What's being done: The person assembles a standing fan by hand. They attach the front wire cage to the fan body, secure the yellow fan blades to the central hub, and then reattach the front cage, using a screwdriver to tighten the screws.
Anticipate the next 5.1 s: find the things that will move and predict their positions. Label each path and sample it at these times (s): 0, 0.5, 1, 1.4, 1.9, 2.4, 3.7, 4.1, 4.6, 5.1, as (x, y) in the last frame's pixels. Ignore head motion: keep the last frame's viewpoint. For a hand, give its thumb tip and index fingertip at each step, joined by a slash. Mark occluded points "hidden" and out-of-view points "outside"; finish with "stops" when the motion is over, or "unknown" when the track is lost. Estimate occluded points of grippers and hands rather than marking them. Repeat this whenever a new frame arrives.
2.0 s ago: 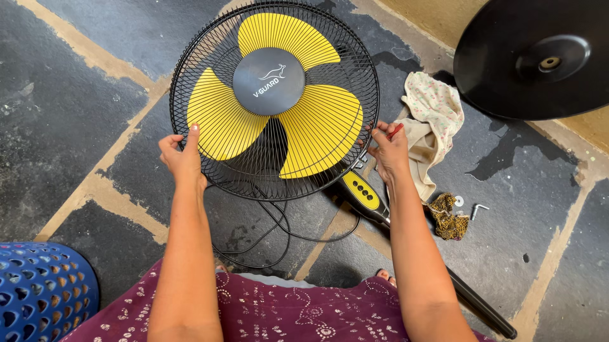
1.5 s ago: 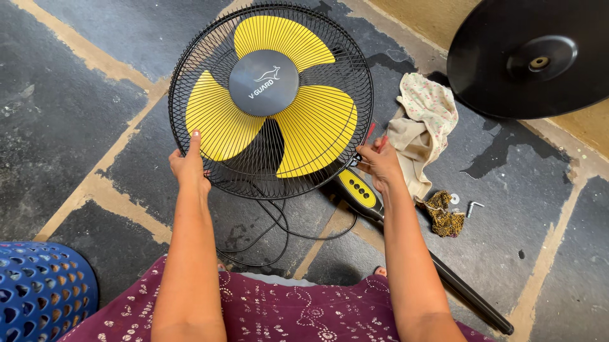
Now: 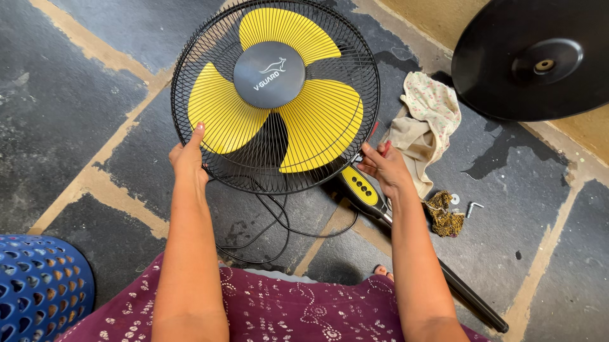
small red screwdriver: (386, 148) (387, 146) (384, 143) (382, 138) (377, 134) (381, 150) (394, 130) (401, 137) (367, 180) (370, 174)
left hand: (200, 125)/(197, 134) (182, 136)/(187, 143) (193, 119)/(189, 140) (193, 124)/(191, 145) (188, 123)/(188, 144) (183, 124)/(195, 137) (178, 127)/(184, 129) (286, 108)/(271, 83) (283, 90)/(253, 52) (174, 71)/(167, 100)
right hand: (365, 144)/(379, 150) (365, 149)/(380, 148) (361, 149)/(377, 147) (361, 145)/(374, 144) (358, 147)/(371, 147) (364, 148)/(378, 151) (375, 123)/(386, 131) (395, 130)/(390, 137) (374, 158)/(377, 160) (387, 97)/(370, 94)

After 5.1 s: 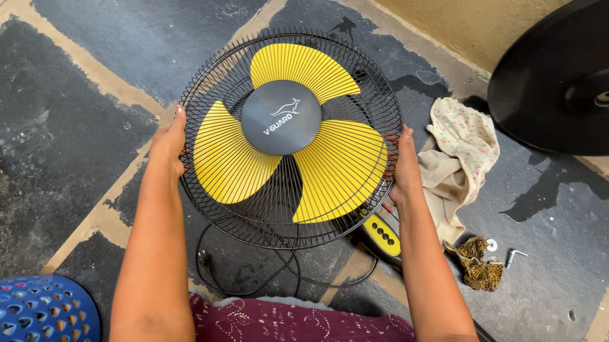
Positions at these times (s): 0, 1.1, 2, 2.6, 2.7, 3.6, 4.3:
front wire fan cage with V-Guard badge: (285, 127) (299, 138) (134, 174) (117, 173) stops
yellow three-blade propeller: (288, 133) (288, 133) (306, 121) (287, 143) (282, 151) (262, 189) (284, 138)
fan body with rear wire cage and pole: (293, 143) (293, 143) (309, 132) (291, 154) (285, 162) (272, 192) (290, 145)
left hand: (180, 106)/(175, 131) (175, 144)/(186, 137) (219, 163)/(202, 155) (204, 142)/(202, 156) (199, 146)/(199, 161) (184, 164)/(186, 180) (213, 143)/(212, 155)
right hand: (412, 130)/(392, 123) (477, 137)/(453, 143) (185, 177)/(208, 161) (425, 62)/(425, 57) (400, 97)/(404, 86) (411, 114)/(414, 102) (436, 194)/(432, 179)

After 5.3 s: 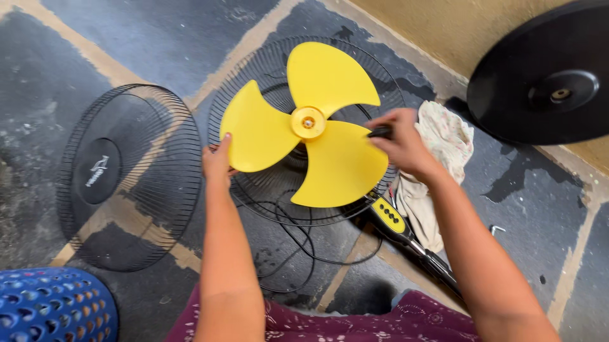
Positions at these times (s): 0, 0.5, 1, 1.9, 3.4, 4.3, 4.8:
black blade cap nut: (380, 132) (301, 128) stops
right hand: (372, 139)/(384, 117) (310, 128)/(303, 110) (321, 129)/(303, 124) (312, 130)/(314, 120) (313, 131)/(312, 116) (309, 128)/(319, 113) (301, 127)/(318, 118)

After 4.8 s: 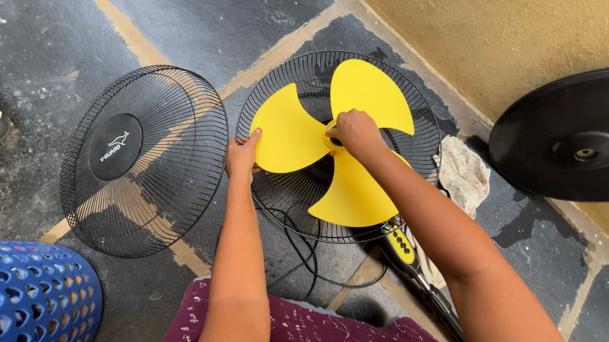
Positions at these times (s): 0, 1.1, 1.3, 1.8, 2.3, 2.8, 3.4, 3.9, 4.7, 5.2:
right hand: (331, 138)/(349, 132) (331, 145)/(335, 119) (336, 136)/(343, 128) (346, 147)/(334, 128) (351, 130)/(343, 125) (334, 139)/(343, 125) (338, 139)/(348, 128) (335, 137)/(356, 128) (345, 144)/(335, 129) (332, 138)/(341, 128)

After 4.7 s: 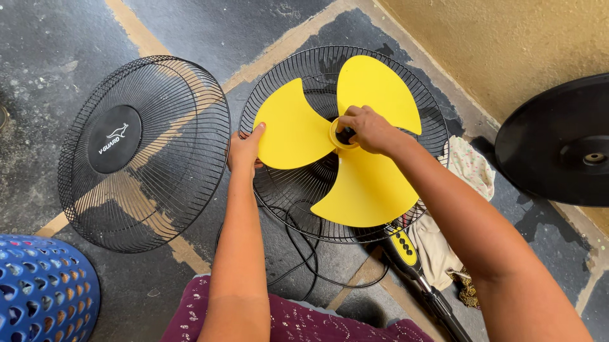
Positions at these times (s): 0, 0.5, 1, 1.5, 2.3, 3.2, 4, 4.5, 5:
yellow three-blade propeller: (345, 133) (346, 133) (345, 134) (349, 132) (352, 126) (357, 127) (354, 133) stops
black blade cap nut: (344, 134) (342, 134) (343, 133) (345, 130) (350, 125) (356, 124) (353, 129) stops
left hand: (263, 124)/(253, 139) (263, 125)/(254, 139) (265, 128)/(249, 138) (267, 122)/(241, 112) (270, 118)/(269, 126) (274, 123)/(274, 130) (268, 127)/(269, 135) stops
right hand: (351, 141)/(342, 125) (339, 135)/(348, 125) (344, 144)/(351, 124) (337, 130)/(360, 126) (345, 127)/(362, 123) (354, 118)/(361, 118) (347, 124)/(355, 122) stops

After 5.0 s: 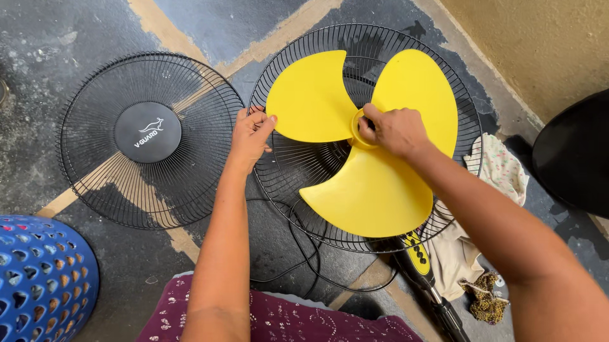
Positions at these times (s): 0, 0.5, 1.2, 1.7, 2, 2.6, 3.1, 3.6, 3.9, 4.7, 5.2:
front wire fan cage with V-Guard badge: (151, 138) (151, 138) (151, 138) (151, 138) (151, 138) (151, 138) (150, 129) (134, 111) (99, 80) (402, 51) (371, 127)
yellow three-blade propeller: (368, 127) (366, 127) (367, 133) (374, 132) (375, 131) (378, 134) (369, 131) (369, 132) (371, 134) (372, 145) (372, 145)
left hand: (275, 117)/(275, 125) (272, 117)/(270, 116) (161, 193)/(191, 222) (211, 158)/(170, 133) (240, 186)/(224, 153) (145, 203)/(157, 235) (142, 203)/(149, 208) (82, 188)/(114, 177) (6, 133)/(51, 101) (165, 128)/(203, 155) (274, 150)/(256, 166)
right hand: (362, 121)/(375, 119) (359, 129)/(374, 116) (363, 169)/(376, 136) (371, 168)/(384, 135) (372, 167)/(386, 134) (375, 168)/(388, 134) (371, 164)/(385, 130) (370, 168)/(382, 136) (379, 173)/(396, 148) (547, 163)/(492, 138) (494, 158)/(466, 165)

